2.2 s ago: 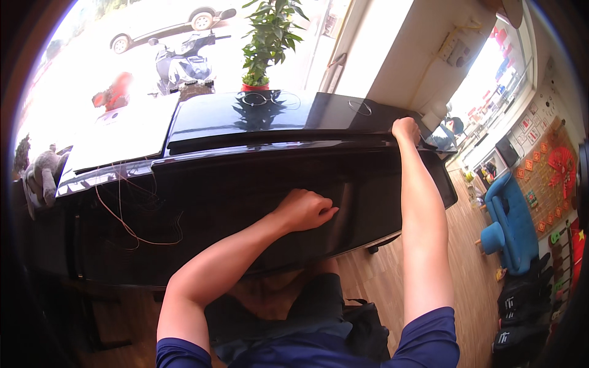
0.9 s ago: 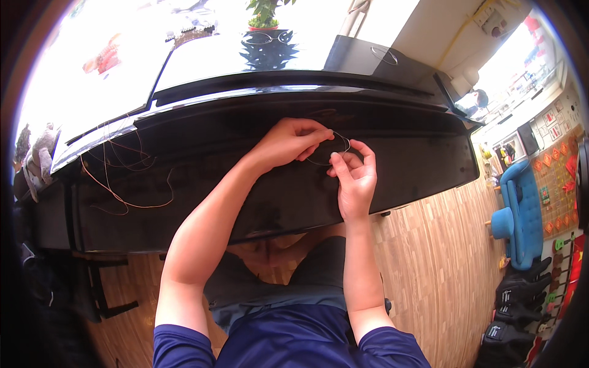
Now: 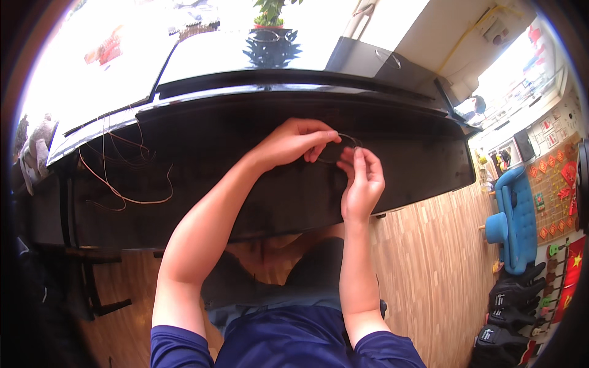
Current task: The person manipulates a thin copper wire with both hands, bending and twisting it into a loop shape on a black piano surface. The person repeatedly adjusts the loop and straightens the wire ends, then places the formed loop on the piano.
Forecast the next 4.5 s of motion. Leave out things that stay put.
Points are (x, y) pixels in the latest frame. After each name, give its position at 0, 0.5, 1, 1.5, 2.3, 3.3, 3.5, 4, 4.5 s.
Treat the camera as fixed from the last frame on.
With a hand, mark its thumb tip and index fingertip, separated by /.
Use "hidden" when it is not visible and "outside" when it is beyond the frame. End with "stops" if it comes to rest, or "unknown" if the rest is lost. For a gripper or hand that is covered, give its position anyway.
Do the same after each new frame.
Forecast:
thin coiled metal wire: (336, 148) (349, 153) (339, 149) (337, 147) (334, 149) (347, 164) (348, 164) (344, 159) (347, 168)
left hand: (334, 133)/(335, 143) (337, 154)/(338, 154) (337, 142)/(337, 142) (332, 127)/(335, 133) (332, 130)/(335, 136) (329, 160)/(341, 152) (327, 165)/(342, 151) (327, 153)/(336, 145) (331, 169)/(343, 157)
right hand: (360, 152)/(355, 147) (363, 156)/(361, 152) (360, 153)/(360, 146) (356, 154)/(352, 145) (355, 160)/(360, 141) (381, 158)/(362, 150) (383, 158)/(360, 151) (370, 146)/(349, 155) (371, 152)/(350, 160)

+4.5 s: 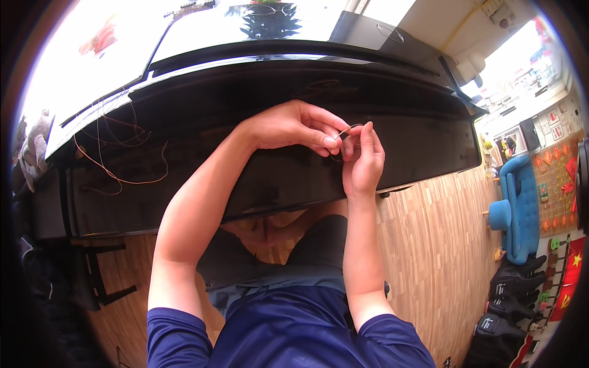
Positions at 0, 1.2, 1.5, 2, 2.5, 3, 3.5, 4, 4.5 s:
thin coiled metal wire: (348, 141) (343, 134) (344, 135) (337, 133) (341, 132) (350, 131) (348, 130) (338, 138) (340, 133)
left hand: (331, 141)/(344, 130) (330, 116)/(331, 117) (329, 114)/(334, 116) (325, 118)/(325, 116) (332, 124)/(326, 118) (339, 126)/(342, 119) (344, 124)/(346, 116) (339, 132)/(340, 128) (343, 121)/(343, 95)
right hand: (373, 125)/(351, 133) (371, 126)/(355, 127) (372, 126)/(356, 127) (359, 127)/(351, 129) (362, 128)/(356, 128) (374, 125)/(363, 123) (369, 128)/(360, 126) (359, 127)/(350, 126) (370, 127)/(355, 122)

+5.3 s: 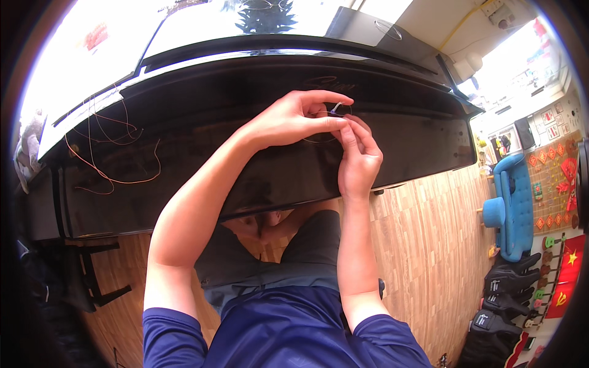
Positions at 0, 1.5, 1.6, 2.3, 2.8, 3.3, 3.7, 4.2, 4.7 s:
left hand: (342, 121)/(343, 108) (339, 115)/(340, 119) (340, 116)/(341, 120) (336, 115)/(335, 113) (336, 111)/(331, 116) (338, 109)/(333, 110) (341, 109)/(335, 111) (341, 113)/(341, 112) (339, 101)/(338, 107)
right hand: (346, 126)/(344, 119) (347, 130)/(347, 122) (349, 130)/(348, 121) (347, 129)/(343, 121) (337, 126)/(336, 114) (333, 133)/(328, 121) (343, 126)/(337, 119) (355, 124)/(347, 117) (358, 127)/(349, 132)

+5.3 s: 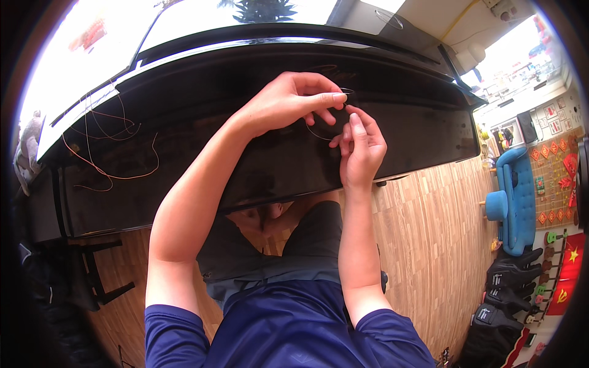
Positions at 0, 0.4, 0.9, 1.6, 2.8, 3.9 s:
thin coiled metal wire: (328, 117) (326, 118) (323, 120) (333, 119) (327, 117) (343, 108)
left hand: (343, 98)/(339, 98) (339, 93)/(334, 100) (333, 108)/(331, 110) (332, 79)/(333, 88) (333, 111)/(335, 102) (333, 82)/(341, 82)
right hand: (356, 115)/(350, 110) (350, 114)/(344, 110) (349, 113)/(345, 111) (360, 114)/(353, 113) (355, 117)/(350, 114) (368, 116)/(370, 113)

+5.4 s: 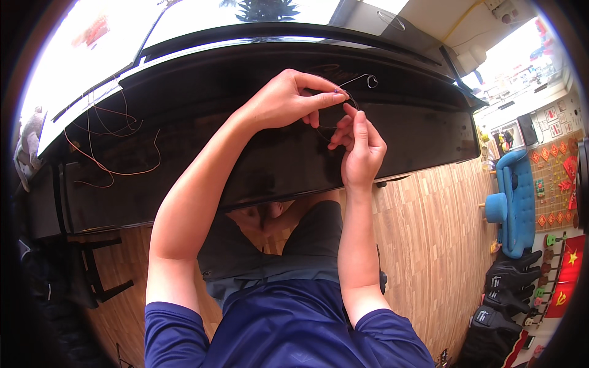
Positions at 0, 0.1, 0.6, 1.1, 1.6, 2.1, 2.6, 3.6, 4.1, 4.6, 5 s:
thin coiled metal wire: (337, 112) (334, 112) (326, 127) (322, 110) (342, 116) (344, 117) (338, 89) (334, 112) (330, 115) (342, 103) (358, 97)
left hand: (341, 99)/(342, 98) (340, 99)/(341, 98) (343, 109)/(342, 107) (338, 97)/(335, 98) (338, 93)/(340, 93) (336, 101)/(336, 101) (331, 67)/(333, 66) (340, 97)/(346, 93) (336, 102)/(340, 96) (344, 99)/(347, 89) (339, 95)/(337, 91)
right hand: (360, 113)/(343, 108) (356, 115)/(339, 110) (348, 117)/(339, 113) (384, 119)/(383, 113) (369, 119)/(353, 114) (367, 115)/(356, 107) (401, 127)/(382, 110) (349, 115)/(355, 107) (376, 117)/(368, 113) (343, 116)/(345, 109) (377, 117)/(365, 116)

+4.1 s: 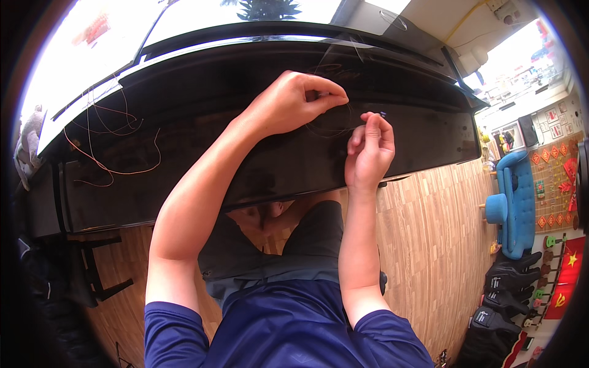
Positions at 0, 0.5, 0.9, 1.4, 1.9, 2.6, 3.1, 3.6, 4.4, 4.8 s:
thin coiled metal wire: (333, 115) (345, 103) (361, 97) (361, 119) (362, 125) (355, 85) (391, 141) (415, 159) (149, 253) (122, 149)
left hand: (338, 102)/(343, 95) (347, 99)/(350, 89) (342, 95)/(340, 91) (346, 94)/(348, 88) (331, 109)/(340, 88) (320, 67)/(328, 80) (340, 112)/(340, 130) (340, 117)/(335, 139) unknown
right hand: (378, 117)/(370, 113) (346, 116)/(348, 109) (380, 118)/(368, 116) (397, 144)/(387, 145) (410, 145)/(399, 142) (405, 129)/(395, 131) (437, 179)/(427, 180) (485, 206)/(478, 204) (328, 237)/(323, 237) (224, 224)/(215, 216)

